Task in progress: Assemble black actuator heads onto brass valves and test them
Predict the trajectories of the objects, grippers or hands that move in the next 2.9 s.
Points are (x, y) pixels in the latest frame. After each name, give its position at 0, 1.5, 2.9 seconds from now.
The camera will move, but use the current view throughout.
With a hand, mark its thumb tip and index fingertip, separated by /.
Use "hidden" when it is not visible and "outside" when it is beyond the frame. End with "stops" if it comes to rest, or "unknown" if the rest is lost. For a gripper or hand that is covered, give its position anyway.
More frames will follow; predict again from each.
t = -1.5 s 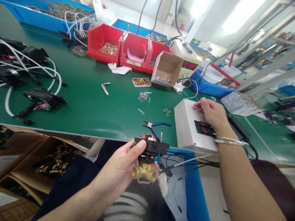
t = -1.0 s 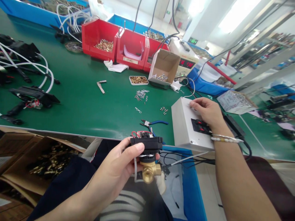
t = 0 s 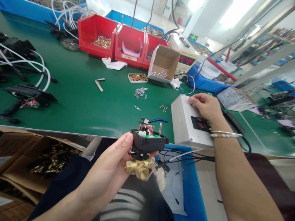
assembled black actuator with brass valve: (145, 151) (143, 150) (121, 153)
left hand: (137, 133)/(147, 134) (136, 133)/(150, 139) (131, 142)/(144, 140)
right hand: (188, 98)/(189, 101) (193, 90)/(191, 103) (216, 90)/(209, 94)

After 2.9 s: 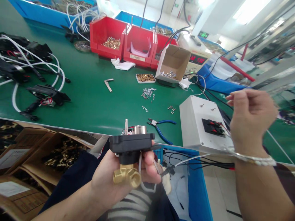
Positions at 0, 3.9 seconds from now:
assembled black actuator with brass valve: (130, 153) outside
left hand: (142, 143)/(155, 143) (64, 54)/(57, 48)

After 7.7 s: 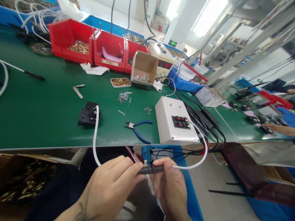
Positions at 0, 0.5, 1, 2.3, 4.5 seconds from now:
black actuator head with white cable: (89, 114) (91, 118) (103, 126) (119, 160) (104, 113)
test cable with black connector: (158, 169) (145, 158) stops
left hand: (146, 174)/(145, 169) (95, 118)/(84, 113) (98, 131)/(97, 126) (95, 147)/(100, 149) outside
right hand: (167, 159)/(151, 166) (185, 129)/(179, 131) (174, 98)/(171, 105) (125, 179)/(124, 140) unknown

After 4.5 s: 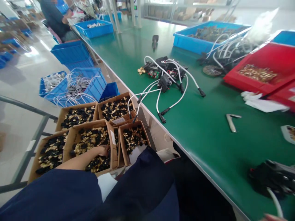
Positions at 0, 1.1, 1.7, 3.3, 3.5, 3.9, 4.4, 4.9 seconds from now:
left hand: (119, 146)/(117, 142) (186, 210)/(199, 220) unknown

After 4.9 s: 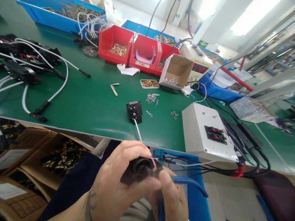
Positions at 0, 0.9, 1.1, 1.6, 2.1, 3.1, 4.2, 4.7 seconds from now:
brass valve with black collar: (140, 167) (134, 163) (133, 171) (129, 173) (127, 173) (130, 156) (125, 165) (126, 160)
blue-handled cutting pliers: (167, 180) (163, 177) (163, 177) (159, 176) (157, 173) (159, 168) (154, 171) (170, 141)
left hand: (161, 176)/(151, 157) (149, 168)/(144, 151) (155, 181)/(147, 162) (154, 179)/(143, 167) (152, 179)/(142, 170) (140, 160)/(140, 139) (143, 168)/(138, 157) (146, 166)/(136, 156)
right hand: (162, 166)/(147, 198) (157, 164)/(150, 190) (155, 165)/(148, 190) (153, 162)/(142, 187) (148, 165)/(141, 194) (151, 157)/(151, 192) (146, 158)/(140, 187) (163, 134)/(157, 149)

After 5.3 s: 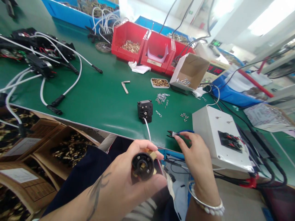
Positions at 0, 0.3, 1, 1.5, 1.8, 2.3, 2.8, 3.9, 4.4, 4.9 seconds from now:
black actuator head with white cable: (145, 111) (145, 111) (145, 111) (145, 111) (145, 111) (145, 111) (148, 112) (164, 134) (163, 135) (180, 153)
brass valve with black collar: (143, 166) (147, 174) (162, 165) (163, 166) (161, 164) (163, 164) (165, 163) (164, 157) (170, 162) (187, 189)
blue-handled cutting pliers: (179, 135) (186, 138) (186, 138) (186, 138) (186, 138) (186, 138) (186, 138) (186, 138) (186, 138) hidden
left hand: (164, 174)/(157, 153) (175, 192)/(169, 164) (148, 131)/(154, 133) (152, 163)/(161, 161) (151, 166)/(157, 167) (127, 112)/(127, 120) (155, 112)/(147, 100) (169, 168)/(162, 119) (163, 162)/(158, 126) (178, 184)/(180, 146)
right hand: (175, 133)/(177, 136) (163, 190)/(142, 156) (164, 173)/(167, 153) (161, 171)/(165, 151) (159, 171)/(163, 152) (165, 170)/(165, 151) (168, 172)/(164, 150) (171, 155)/(163, 139) (198, 158)/(187, 128) (218, 146)/(188, 142)

